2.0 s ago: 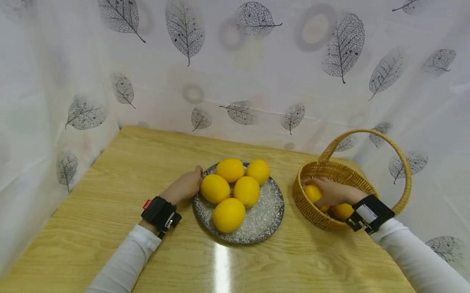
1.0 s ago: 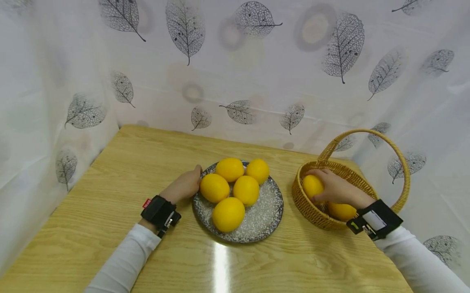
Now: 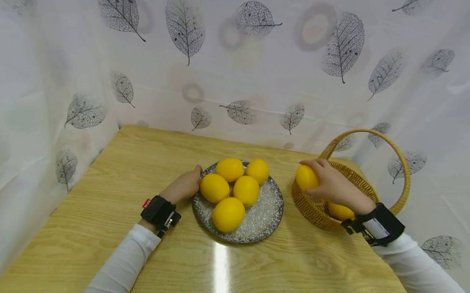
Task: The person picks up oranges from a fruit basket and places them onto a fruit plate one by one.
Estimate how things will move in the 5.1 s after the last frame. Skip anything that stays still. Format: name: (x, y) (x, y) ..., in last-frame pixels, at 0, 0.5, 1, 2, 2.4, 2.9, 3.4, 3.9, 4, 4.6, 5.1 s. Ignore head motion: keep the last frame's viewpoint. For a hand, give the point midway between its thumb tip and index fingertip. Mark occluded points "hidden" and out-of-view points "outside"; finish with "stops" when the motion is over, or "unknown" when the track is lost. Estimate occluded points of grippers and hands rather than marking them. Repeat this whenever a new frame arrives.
yellow orange: (308, 177) (294, 180) (279, 184) (270, 191) stops
right hand: (302, 177) (289, 179) (275, 184) (266, 186) (267, 187) (266, 187) (268, 185) (280, 177) (287, 172) (321, 171) (330, 180)

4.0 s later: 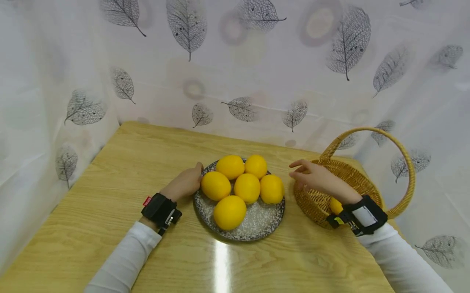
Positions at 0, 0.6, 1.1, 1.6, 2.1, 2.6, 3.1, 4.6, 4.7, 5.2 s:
yellow orange: (342, 204) (342, 204) (342, 204) (335, 202) (326, 196) (324, 194) (324, 192) (313, 184) (310, 186) (293, 196)
right hand: (289, 171) (324, 170) (333, 179) (322, 191) (315, 188) (315, 189) (316, 187) (304, 182) (303, 183) (287, 193)

